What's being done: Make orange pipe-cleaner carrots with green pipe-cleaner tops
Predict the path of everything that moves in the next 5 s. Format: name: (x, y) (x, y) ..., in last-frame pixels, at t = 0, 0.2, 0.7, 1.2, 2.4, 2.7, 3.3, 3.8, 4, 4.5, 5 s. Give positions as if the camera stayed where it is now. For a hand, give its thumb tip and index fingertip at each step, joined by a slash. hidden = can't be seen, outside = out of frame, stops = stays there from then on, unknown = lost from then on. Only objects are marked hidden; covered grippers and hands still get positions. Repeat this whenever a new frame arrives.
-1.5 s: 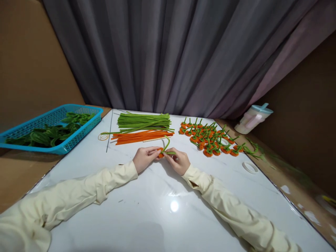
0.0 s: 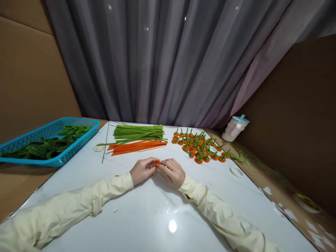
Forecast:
orange pipe-cleaner coil with long green stem: (156, 163) (157, 163) (152, 162) (152, 159) (155, 160) (155, 162) (156, 162) (156, 163) (155, 164) (153, 162) (155, 155)
orange pipe-cleaner carrot with short green top: (198, 160) (198, 160) (198, 160) hidden (166, 160) (163, 160) (164, 161) (196, 162) (201, 162) stops
left hand: (158, 168)/(160, 162) (160, 169)/(160, 160) (157, 157)/(157, 157) (154, 155)/(157, 155) (154, 159)/(158, 157) (154, 159)/(159, 159) (155, 159)/(159, 160) (156, 159)/(157, 160) (156, 159)/(156, 159) (153, 159)/(156, 157) (153, 154)/(155, 154)
right hand: (162, 170)/(156, 167) (164, 162)/(162, 163) (168, 155)/(164, 160) (184, 155)/(186, 158) (167, 162)/(163, 156) (164, 163)/(160, 158) (163, 164)/(161, 159) (196, 163)/(197, 160) (204, 162)/(206, 158) (160, 159)/(159, 159) (162, 152)/(162, 155)

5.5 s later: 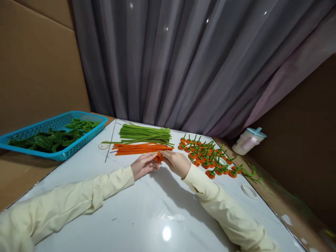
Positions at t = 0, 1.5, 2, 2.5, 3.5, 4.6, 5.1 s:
orange pipe-cleaner coil with long green stem: (159, 157) (163, 178) (161, 178) (163, 185) (165, 187) (165, 179) (165, 179)
left hand: (157, 155)/(159, 156) (162, 184)/(169, 175) (165, 180)/(167, 175) (165, 187)/(168, 179) (167, 189)/(166, 184) (166, 185)/(167, 177) (165, 185)/(167, 177)
right hand: (163, 159)/(159, 155) (168, 182)/(168, 186) (166, 184)/(166, 182) (170, 177)/(170, 181) (170, 183)/(168, 189) (176, 187)/(168, 185) (178, 184)/(170, 185)

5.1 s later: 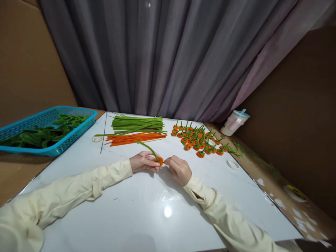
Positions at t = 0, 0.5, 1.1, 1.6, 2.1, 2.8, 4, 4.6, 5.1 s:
orange pipe-cleaner coil with long green stem: (160, 161) (159, 163) (159, 167) (159, 171) (159, 160) (159, 169) (157, 161) (160, 162) (160, 163)
left hand: (159, 165)/(161, 159) (160, 167)/(161, 160) (161, 169)/(163, 167) (160, 172)/(164, 171) (165, 164)/(164, 159) (165, 169)/(162, 174) (158, 155)/(154, 160) (156, 158)/(156, 161) (154, 159)/(155, 163)
right hand: (171, 164)/(164, 165) (171, 166)/(163, 169) (163, 163)/(163, 165) (163, 161)/(165, 164) (166, 159)/(166, 161) (166, 157)/(170, 158) (159, 162)/(158, 160) stops

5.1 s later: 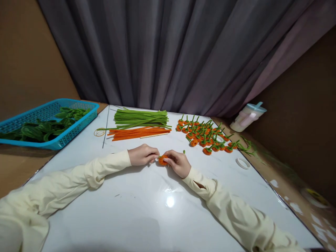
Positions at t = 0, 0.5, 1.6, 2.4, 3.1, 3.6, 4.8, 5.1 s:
orange pipe-cleaner coil with long green stem: (163, 160) (163, 162) (158, 161) (157, 163) (156, 163) (157, 158) (161, 159) (164, 154)
left hand: (157, 156)/(158, 160) (158, 158)/(159, 163) (160, 159)/(162, 159) (157, 163)/(162, 163) (154, 161)/(161, 166) (156, 157)/(161, 159) (158, 157)/(158, 160) (161, 159)/(161, 159)
right hand: (164, 158)/(163, 158) (163, 159)/(162, 160) (163, 161)/(159, 159) (168, 160)/(164, 161) (168, 164)/(162, 165) (165, 161)/(163, 159) (164, 160)/(159, 158) (169, 158)/(164, 153)

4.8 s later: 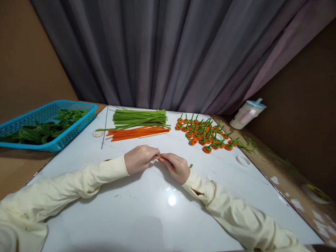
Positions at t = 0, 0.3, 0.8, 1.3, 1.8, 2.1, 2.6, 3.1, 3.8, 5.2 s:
orange pipe-cleaner coil with long green stem: (161, 158) (163, 154) (165, 152) (164, 158) (166, 160) (167, 161) (165, 155) (163, 153) (163, 154) (160, 154)
left hand: (157, 156)/(158, 159) (160, 158)/(160, 159) (157, 157)/(160, 155) (153, 160)/(161, 161) (158, 161)/(161, 163) (160, 159)/(161, 162) (161, 158)/(160, 163) (160, 155)/(160, 160) (163, 157)/(160, 161) (162, 150)/(160, 153)
right hand: (164, 160)/(159, 158) (169, 157)/(164, 152) (167, 159)/(170, 144) (165, 164)/(158, 154) (165, 164)/(160, 161) (166, 164)/(161, 161) (165, 159)/(162, 152) (166, 158)/(161, 145) (164, 156)/(159, 149) (166, 153)/(163, 151)

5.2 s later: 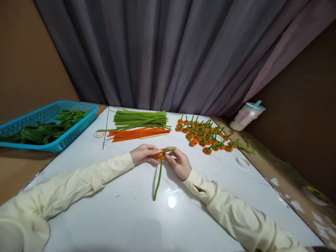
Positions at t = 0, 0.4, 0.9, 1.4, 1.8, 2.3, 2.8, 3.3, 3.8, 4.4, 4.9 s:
left hand: (163, 151)/(161, 154) (161, 148)/(160, 150) (163, 151)/(162, 149) (165, 157)/(166, 157) (166, 156)/(164, 158) (164, 160)/(166, 157) (160, 158)/(167, 155) (159, 153)/(161, 146) stops
right hand: (167, 154)/(164, 152) (167, 156)/(168, 144) (164, 160)/(161, 150) (166, 157)/(164, 158) (165, 157)/(163, 160) (163, 159)/(166, 161) (163, 155)/(164, 161) (162, 151)/(161, 157) (162, 155)/(159, 156) (160, 150)/(163, 160) (157, 159)/(162, 161)

